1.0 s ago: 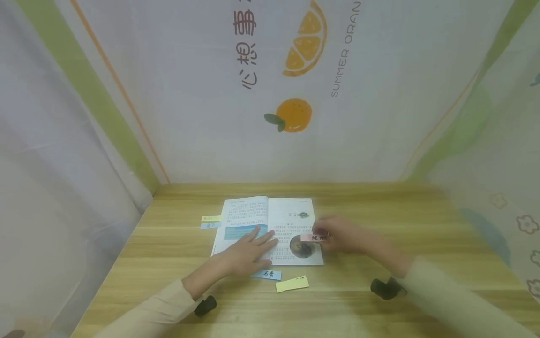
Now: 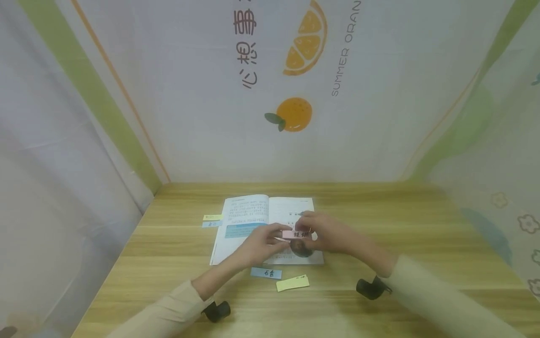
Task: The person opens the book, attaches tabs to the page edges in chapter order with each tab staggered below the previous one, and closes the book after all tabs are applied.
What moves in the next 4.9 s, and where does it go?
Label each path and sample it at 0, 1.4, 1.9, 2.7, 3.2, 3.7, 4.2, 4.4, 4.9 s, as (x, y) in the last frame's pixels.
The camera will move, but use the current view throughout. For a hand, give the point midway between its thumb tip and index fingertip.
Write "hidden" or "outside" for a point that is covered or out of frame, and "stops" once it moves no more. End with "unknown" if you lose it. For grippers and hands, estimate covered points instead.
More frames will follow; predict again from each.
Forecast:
pad of pink sticky tabs: (296, 235) (295, 239) (296, 240) (296, 241) (294, 245) (287, 246) (269, 268) (265, 274) (259, 285)
single pink sticky tab: hidden hidden hidden hidden (296, 237) (292, 222) (322, 207) stops
left hand: (288, 239) (285, 244) (286, 245) (286, 247) (287, 249) (279, 249) (260, 270) (256, 277) (248, 289)
right hand: (296, 240) (295, 245) (300, 246) (300, 242) (291, 239) (298, 224) (326, 209) stops

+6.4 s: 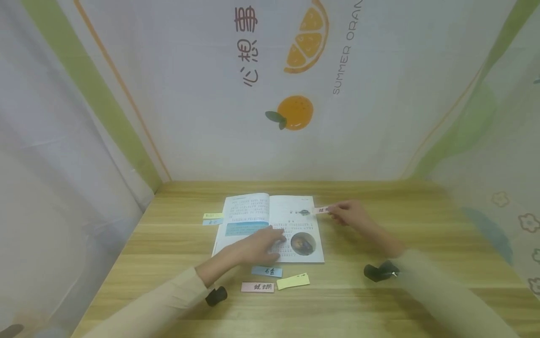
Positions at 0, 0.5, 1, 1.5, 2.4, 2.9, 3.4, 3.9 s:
single pink sticky tab: (321, 210) (320, 214) (321, 221) stops
left hand: (278, 250) (278, 249) (281, 246) (299, 233) (307, 222) (307, 223) (307, 229) (278, 253)
right hand: (325, 211) (325, 215) (326, 222) (329, 226) (329, 227) (328, 227) (329, 228) (335, 212)

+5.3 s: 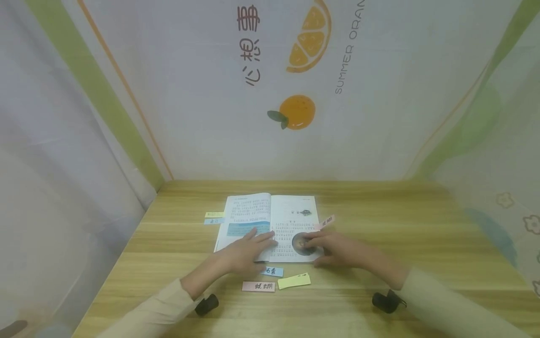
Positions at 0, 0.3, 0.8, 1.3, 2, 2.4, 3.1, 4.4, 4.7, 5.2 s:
left hand: (267, 256) (267, 255) (254, 249) (250, 247) (250, 246) (252, 244) (253, 243) stops

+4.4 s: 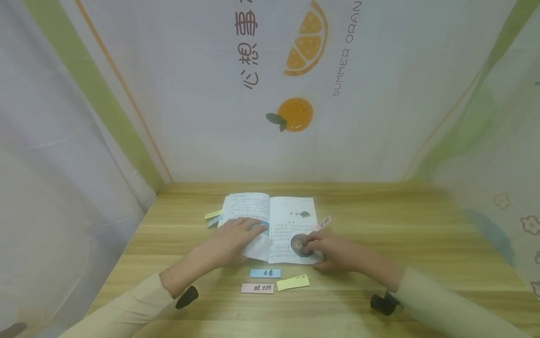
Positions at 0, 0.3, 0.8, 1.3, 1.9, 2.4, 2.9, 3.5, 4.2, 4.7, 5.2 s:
left hand: (253, 243) (254, 242) (255, 242) (255, 242) (257, 242) (259, 242) (260, 244) stops

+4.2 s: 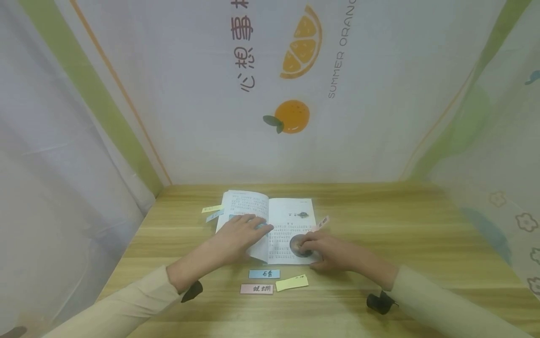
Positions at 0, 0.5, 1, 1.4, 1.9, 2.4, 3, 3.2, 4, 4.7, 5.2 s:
paperback book with green cover: (268, 230) (268, 230) (269, 230) (269, 231) (269, 231) (269, 230) (269, 230) (269, 230) (270, 229) (274, 226) (297, 222)
right hand: (301, 262) (301, 262) (301, 262) (302, 261) (301, 262) (301, 262) (301, 262) (301, 262) (301, 262) (302, 261) (336, 260)

